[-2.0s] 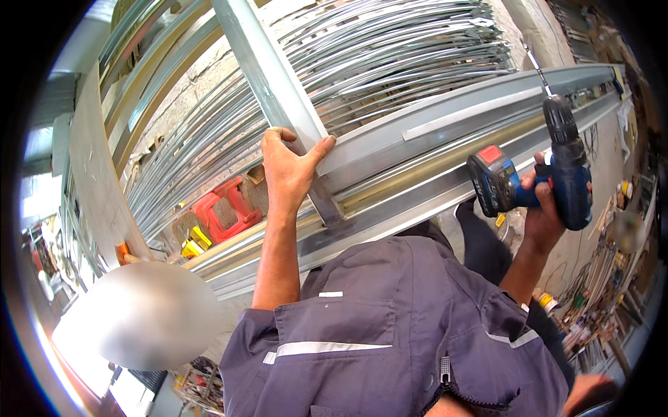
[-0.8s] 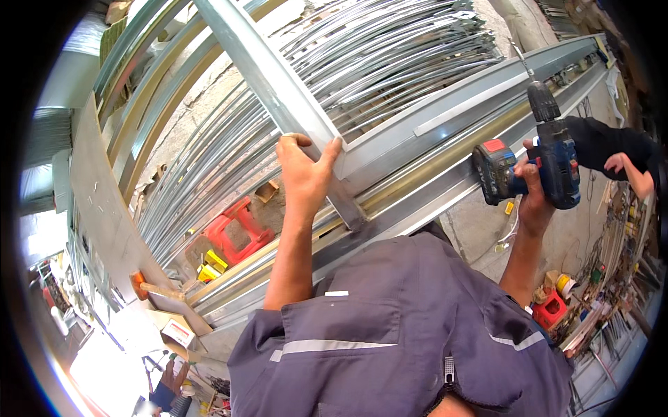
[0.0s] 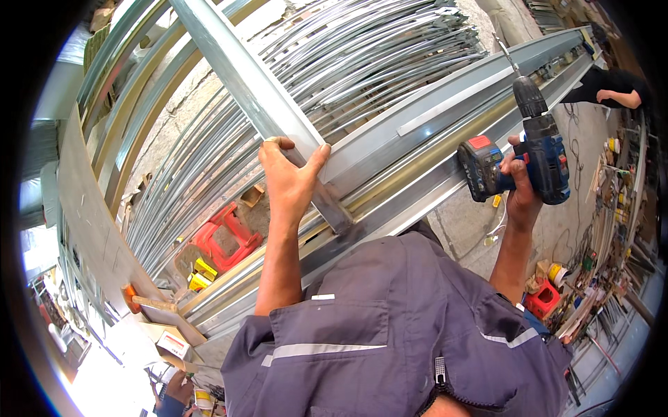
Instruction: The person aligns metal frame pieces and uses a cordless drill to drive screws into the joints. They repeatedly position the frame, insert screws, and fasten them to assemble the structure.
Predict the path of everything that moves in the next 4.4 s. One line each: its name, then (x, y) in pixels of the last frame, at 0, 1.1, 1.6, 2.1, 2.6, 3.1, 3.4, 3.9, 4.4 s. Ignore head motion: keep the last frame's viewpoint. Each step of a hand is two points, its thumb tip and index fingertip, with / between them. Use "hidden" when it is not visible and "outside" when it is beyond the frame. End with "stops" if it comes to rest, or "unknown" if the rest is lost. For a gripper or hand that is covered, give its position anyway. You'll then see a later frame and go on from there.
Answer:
left hand: (325, 149)/(289, 143) (303, 147)/(285, 144) (325, 169)/(317, 155) (333, 178)/(320, 163) (333, 177)/(320, 163) (331, 177)/(319, 162) (331, 176)/(318, 162) (327, 175)/(314, 161) (215, 36)/(179, 24)

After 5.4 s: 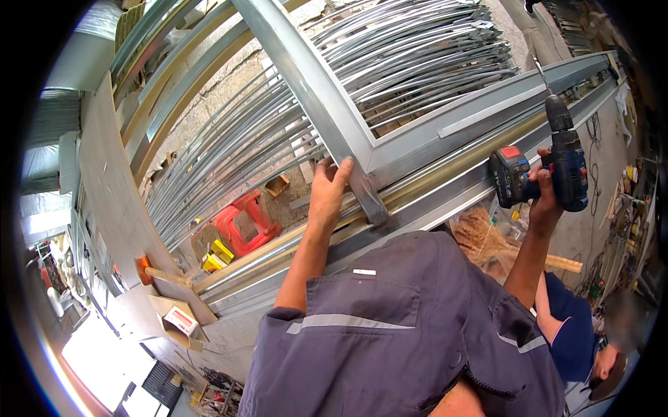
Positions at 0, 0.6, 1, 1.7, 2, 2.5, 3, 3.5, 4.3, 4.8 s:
left hand: (349, 160)/(338, 157) (367, 170)/(353, 157) (371, 169)/(354, 154) (370, 167)/(355, 156) (371, 170)/(354, 157) (367, 167)/(354, 156) (350, 150)/(343, 144) (352, 149)/(344, 143) (363, 156)/(349, 146) (364, 169)/(352, 156)

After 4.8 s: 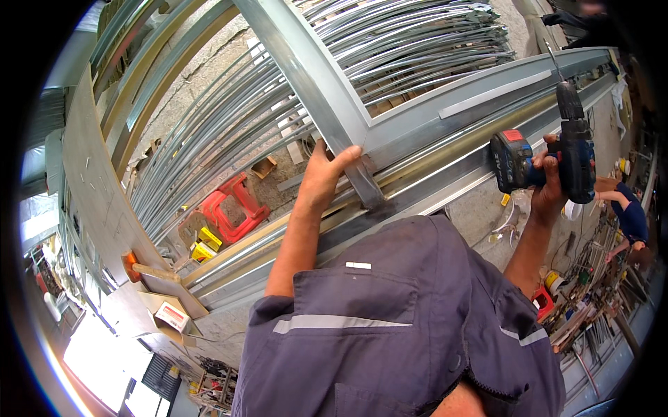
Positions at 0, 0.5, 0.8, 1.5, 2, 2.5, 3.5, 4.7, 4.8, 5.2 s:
blue and black cordless drill: (571, 156) (570, 156) (569, 155) (569, 155) (570, 156) (569, 153) (560, 147) (566, 152) stops
grey aluminium frame: (409, 123) (407, 121) (405, 121) (404, 121) (406, 123) (407, 120) (425, 105) (408, 116) (407, 114) (404, 120)
left hand: (358, 149)/(344, 134) (370, 142)/(338, 127) (349, 135)/(351, 134) (350, 135)/(350, 133) (364, 145)/(350, 132) (368, 138)/(310, 120) (429, 97)/(403, 102) (453, 89)/(429, 94) (453, 89)/(429, 94) (457, 89)/(437, 88)
right hand: (549, 155)/(552, 136) (548, 154)/(551, 141) (549, 154)/(550, 147) (549, 154)/(545, 157) (548, 155)/(556, 136) (549, 152)/(545, 154) (537, 153)/(547, 135) stops

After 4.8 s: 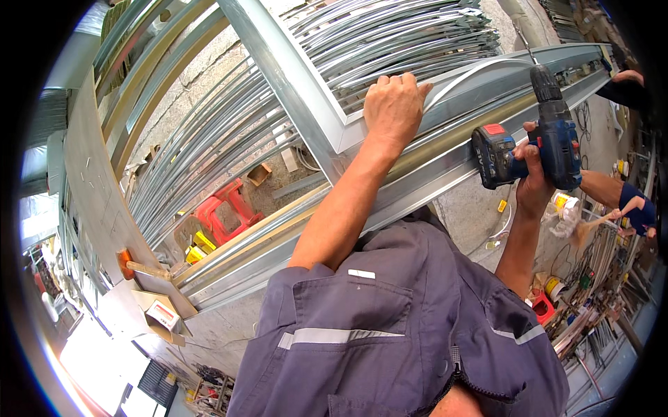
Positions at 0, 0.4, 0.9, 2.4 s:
left hand: (431, 87)/(408, 94) (434, 87)/(415, 88) (446, 106)/(437, 101) (430, 90)/(415, 93)
right hand: (529, 144)/(531, 129) (525, 145)/(532, 132) (527, 144)/(522, 151) (530, 142)/(526, 145)

